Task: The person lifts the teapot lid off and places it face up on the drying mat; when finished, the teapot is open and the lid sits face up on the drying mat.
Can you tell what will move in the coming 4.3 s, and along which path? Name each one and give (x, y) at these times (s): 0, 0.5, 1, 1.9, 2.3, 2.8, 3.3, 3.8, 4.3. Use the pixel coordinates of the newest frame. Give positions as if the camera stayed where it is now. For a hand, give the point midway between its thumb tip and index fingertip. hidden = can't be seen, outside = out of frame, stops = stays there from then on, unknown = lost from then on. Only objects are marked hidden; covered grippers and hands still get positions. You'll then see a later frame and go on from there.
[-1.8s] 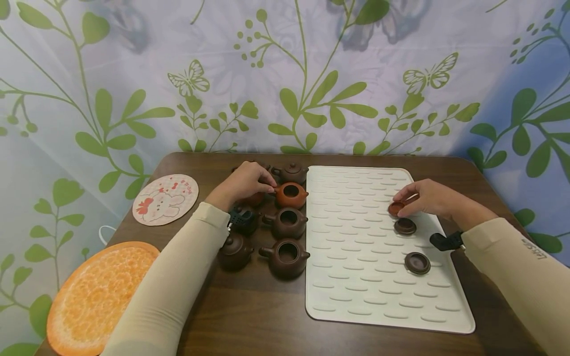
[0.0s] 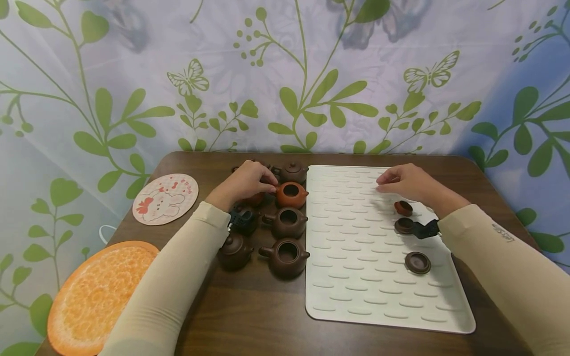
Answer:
left hand: (281, 188) (280, 176) (281, 159) (280, 167) stops
right hand: (381, 186) (361, 184) (333, 175) (310, 162) (305, 162) (300, 162) (296, 163) stops

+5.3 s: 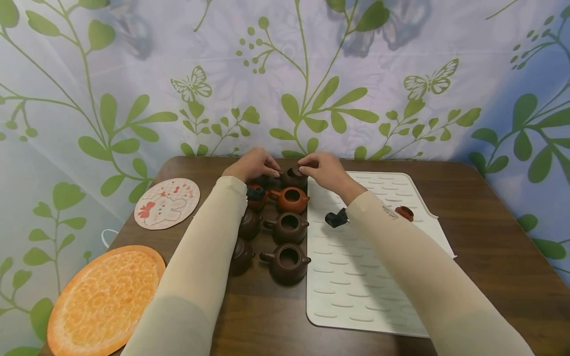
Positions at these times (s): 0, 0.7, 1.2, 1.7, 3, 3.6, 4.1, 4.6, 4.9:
dark brown teapot lid: (297, 169) (309, 170) (339, 164) (370, 177) (393, 191) stops
left hand: (283, 174) (282, 174) (283, 175) (283, 174) (282, 175) (283, 174) (283, 173) (284, 161) (277, 148)
right hand: (303, 166) (309, 168) (338, 168) (370, 180) (396, 192) (395, 183) (399, 171) (367, 164) (322, 171)

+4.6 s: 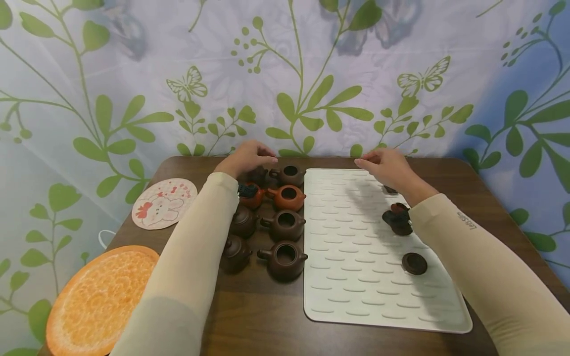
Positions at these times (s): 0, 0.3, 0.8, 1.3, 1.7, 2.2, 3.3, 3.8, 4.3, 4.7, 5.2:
dark brown teapot lid: (232, 245) (232, 245) (232, 245) (232, 245) (232, 245) (223, 246) (224, 245) (223, 246) (222, 244) (224, 239) (241, 227)
left hand: (280, 160) (273, 147) (234, 198) (215, 236) (217, 240) stops
right hand: (362, 162) (317, 170) (254, 209) (229, 236) (229, 239) (225, 242) (225, 244) (224, 244) (224, 240) (227, 234) (245, 221)

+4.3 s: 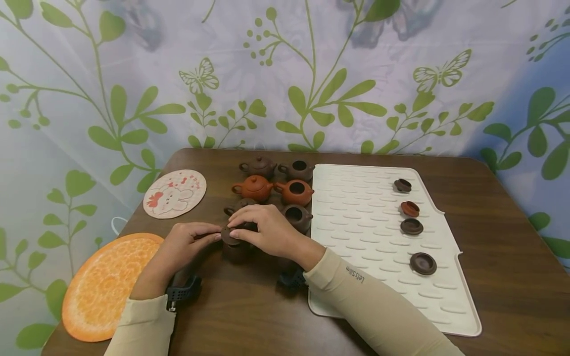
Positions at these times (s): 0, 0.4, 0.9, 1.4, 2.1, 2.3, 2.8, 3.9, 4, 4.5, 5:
dark brown teapot lid: (232, 235) (233, 231) (251, 220) (311, 199) (342, 237) (340, 243) stops
left hand: (225, 234) (226, 234) (227, 235) (227, 235) (227, 235) (227, 235) (227, 235) (227, 235) (227, 235) (225, 226) (231, 203)
right hand: (233, 232) (236, 227) (254, 214) (311, 199) (341, 242) (339, 247) (340, 247) (341, 225) (339, 224) (315, 215) (275, 204)

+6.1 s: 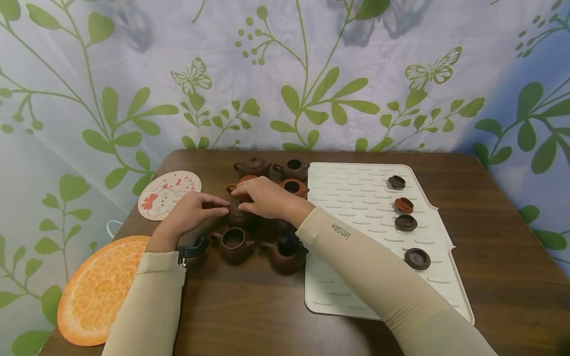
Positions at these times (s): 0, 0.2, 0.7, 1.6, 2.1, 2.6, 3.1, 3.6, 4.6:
brown teapot lid: (239, 208) (238, 207) (239, 208) (237, 209) (239, 207) (263, 193) (290, 184) (309, 183) (330, 210)
right hand: (238, 202) (238, 205) (239, 206) (238, 207) (241, 205) (266, 190) (292, 178) (309, 181) (331, 213)

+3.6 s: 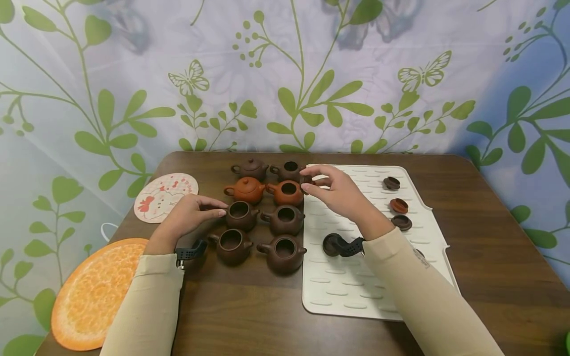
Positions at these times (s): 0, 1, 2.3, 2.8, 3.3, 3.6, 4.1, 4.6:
brown teapot lid: (305, 182) (326, 209) (330, 219) (331, 220) (333, 218) (332, 218) (332, 218) hidden
left hand: (230, 212) (229, 210) (229, 209) (229, 209) (229, 209) (230, 209) (226, 189) (230, 184)
right hand: (305, 180) (327, 212) (332, 212) (332, 211) (333, 207) (335, 203) (311, 195) (271, 183)

